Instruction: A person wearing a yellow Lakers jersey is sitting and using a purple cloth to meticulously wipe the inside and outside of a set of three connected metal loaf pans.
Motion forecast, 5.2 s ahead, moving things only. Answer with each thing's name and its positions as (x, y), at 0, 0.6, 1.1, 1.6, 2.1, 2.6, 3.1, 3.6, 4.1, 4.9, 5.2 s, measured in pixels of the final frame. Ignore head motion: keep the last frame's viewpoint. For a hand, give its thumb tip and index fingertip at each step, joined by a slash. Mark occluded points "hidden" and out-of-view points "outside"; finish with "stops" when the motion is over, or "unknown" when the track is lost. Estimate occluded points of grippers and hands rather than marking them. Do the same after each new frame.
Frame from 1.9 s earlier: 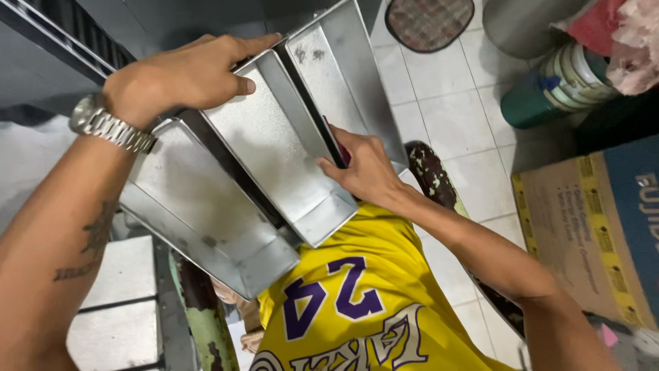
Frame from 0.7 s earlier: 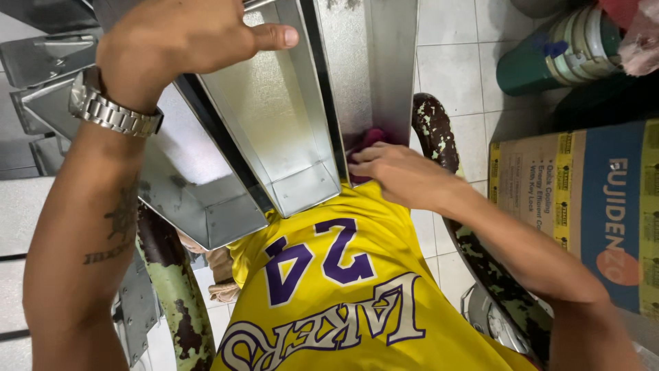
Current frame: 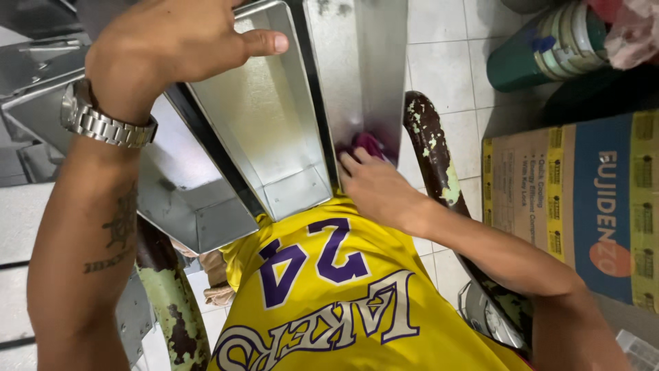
three connected metal loaf pans: (259, 118) (267, 123) (269, 124) (275, 125) (274, 124) (275, 126) (274, 123) (269, 119) (268, 122) (270, 120) (281, 30)
purple cloth: (371, 148) (415, 166) (410, 156) (411, 159) (411, 161) (354, 177) (352, 153) (350, 131) (349, 134) (367, 119) (575, 6)
left hand: (288, 46)/(200, 43) (298, 56)/outside (296, 55)/outside (311, 59)/outside (301, 57)/outside (303, 55)/outside (303, 52)/outside (297, 49)/outside (300, 55)/outside (290, 34)/outside outside
right hand: (361, 192)/(348, 183) (384, 175)/(390, 186) (369, 165)/(370, 165) (377, 170)/(389, 182) (378, 173)/(362, 168) (379, 179)/(344, 168) (343, 175)/(328, 151) (338, 165)/(339, 94) (346, 164)/(337, 112) (363, 139)/(357, 90) (602, 5)/outside

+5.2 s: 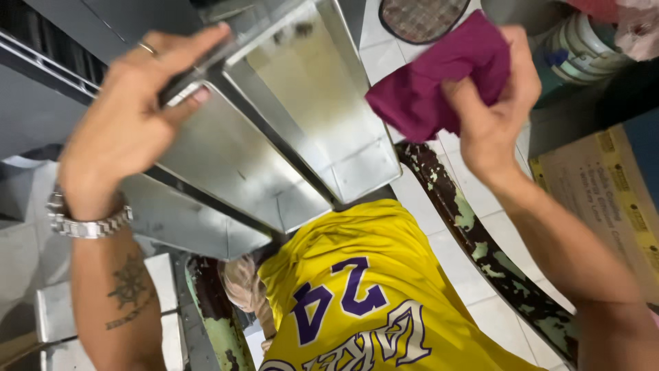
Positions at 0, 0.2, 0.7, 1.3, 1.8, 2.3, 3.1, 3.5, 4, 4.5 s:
three connected metal loaf pans: (252, 144) (260, 110) (308, 85) (292, 129) (294, 136) (285, 137) (279, 203) (289, 214) (297, 211) (284, 201)
purple cloth: (438, 80) (430, 79) (476, 43) (360, 147) (354, 145) (346, 141) (322, 130) (302, 184) (353, 130) (248, 169)
left hand: (204, 103)/(227, 38) (185, 60)/outside outside (237, 72)/(285, 49) (220, 77)/(219, 26) (319, 164)/(299, 190) (215, 175)/(227, 203) (218, 183)/(246, 152) (230, 183)/(247, 157) (199, 153)/(245, 117)
right hand: (453, 76)/(469, 57) (433, 80)/(433, 49) (474, 55)/(488, 17) (370, 147)/(369, 133) (343, 139)/(335, 120) (339, 140)/(328, 118) (327, 141)/(316, 107) (295, 266)/(275, 257) (338, 108)/(377, 120) (239, 239)/(243, 220)

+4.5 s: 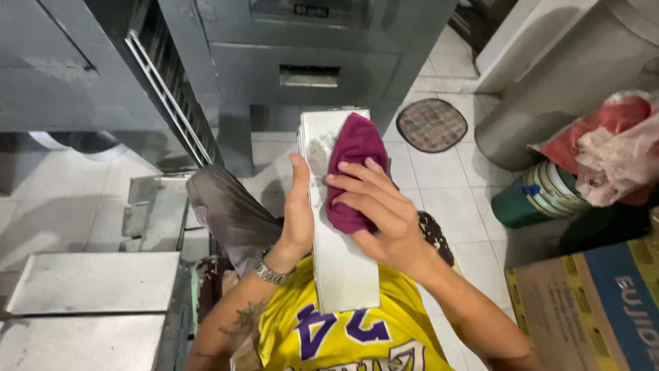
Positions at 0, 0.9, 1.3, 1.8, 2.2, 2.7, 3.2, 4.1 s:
three connected metal loaf pans: (338, 216) (343, 223) (357, 235) (355, 237) (365, 250) (368, 250) (363, 248) (351, 226)
purple cloth: (356, 170) (349, 158) (394, 158) (396, 160) (393, 176) (406, 176) (400, 170) (405, 190)
left hand: (298, 157)/(325, 147) (284, 180)/(313, 151) (311, 192)/(351, 162) (326, 196)/(317, 169) (343, 190)/(366, 165) (344, 204)/(360, 191) (341, 208)/(356, 189) (362, 223)/(378, 201)
right hand: (332, 217)/(334, 207) (320, 226)/(308, 164) (386, 181)/(385, 165) (387, 179)/(385, 170) (374, 206)/(374, 190) (386, 190)/(386, 181) (385, 188)/(379, 185) (377, 216)/(375, 213)

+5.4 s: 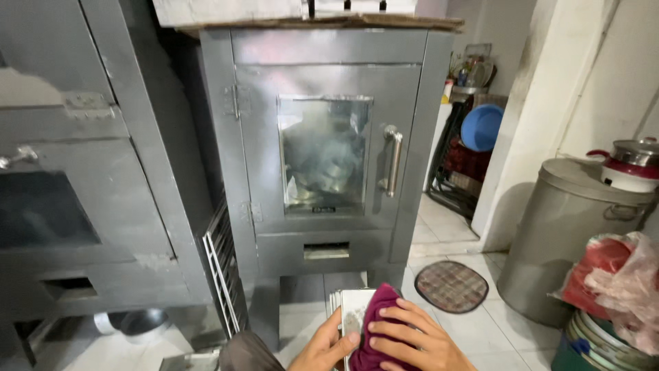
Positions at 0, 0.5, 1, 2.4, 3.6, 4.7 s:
three connected metal loaf pans: (352, 330) (355, 333) (367, 334) (409, 320) (411, 321) (395, 324)
purple cloth: (381, 330) (384, 325) (402, 335) (442, 272) (401, 306) (425, 272)
left hand: (359, 338)/(366, 307) (361, 333)/(366, 304) (378, 353)/(390, 329) (387, 353)/(396, 340) (378, 359)/(378, 331) (386, 358)/(368, 323)
right hand: (379, 369)/(371, 345) (388, 354)/(377, 327) (408, 362)/(396, 335) (445, 276)/(441, 270) (389, 344)/(386, 330) (429, 289)/(418, 279)

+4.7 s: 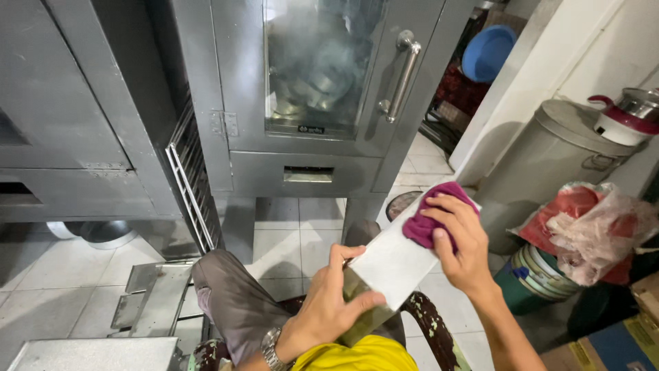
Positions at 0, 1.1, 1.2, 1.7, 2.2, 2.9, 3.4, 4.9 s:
three connected metal loaf pans: (396, 266) (402, 256) (406, 253) (414, 256) (407, 244) (406, 241) (409, 235) (391, 225)
purple cloth: (437, 214) (427, 217) (412, 229) (456, 199) (405, 254) (409, 245) (407, 253) (455, 222)
left hand: (387, 302)/(363, 261) (401, 322)/(360, 256) (401, 324)/(361, 257) (416, 329)/(368, 265) (398, 317)/(361, 259) (396, 312)/(359, 251) (395, 304)/(364, 252) (366, 283)/(335, 230)
right hand: (440, 233)/(425, 221) (432, 238)/(413, 224) (419, 266)/(395, 241) (465, 211)/(443, 201) (411, 284)/(384, 268) (410, 291)/(383, 263) (407, 305)/(380, 271) (473, 221)/(465, 216)

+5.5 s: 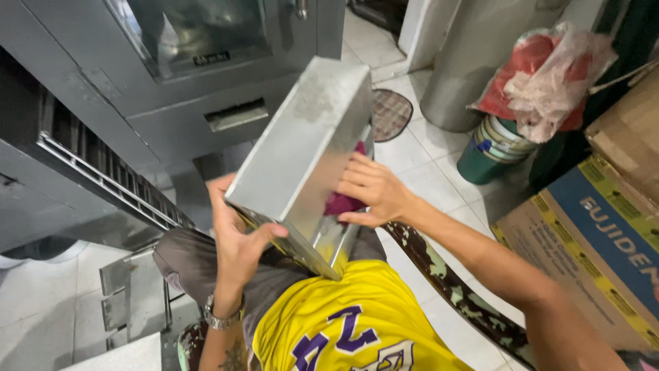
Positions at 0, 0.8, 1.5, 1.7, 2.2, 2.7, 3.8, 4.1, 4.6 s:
three connected metal loaf pans: (306, 165) (297, 168) (307, 163) (309, 160) (314, 164) (318, 164) (322, 164) (319, 165) (313, 165)
purple cloth: (348, 188) (397, 131) (435, 116) (451, 133) (425, 130) (404, 136) (418, 156) (465, 109) (459, 97)
left hand: (289, 237)/(243, 185) (278, 229)/(234, 184) (291, 236)/(242, 185) (295, 240)/(244, 186) (305, 243)/(254, 189) (311, 251)/(258, 191) (311, 253)/(260, 192) (307, 245)/(257, 193) (301, 238)/(254, 191)
right hand: (336, 224)/(335, 194) (406, 124)/(412, 114) (433, 123)/(443, 110) (437, 125)/(445, 120) (434, 120)/(440, 97) (414, 157)/(414, 149) (446, 132)/(442, 133) (515, 79)/(510, 77) (518, 66)/(526, 70)

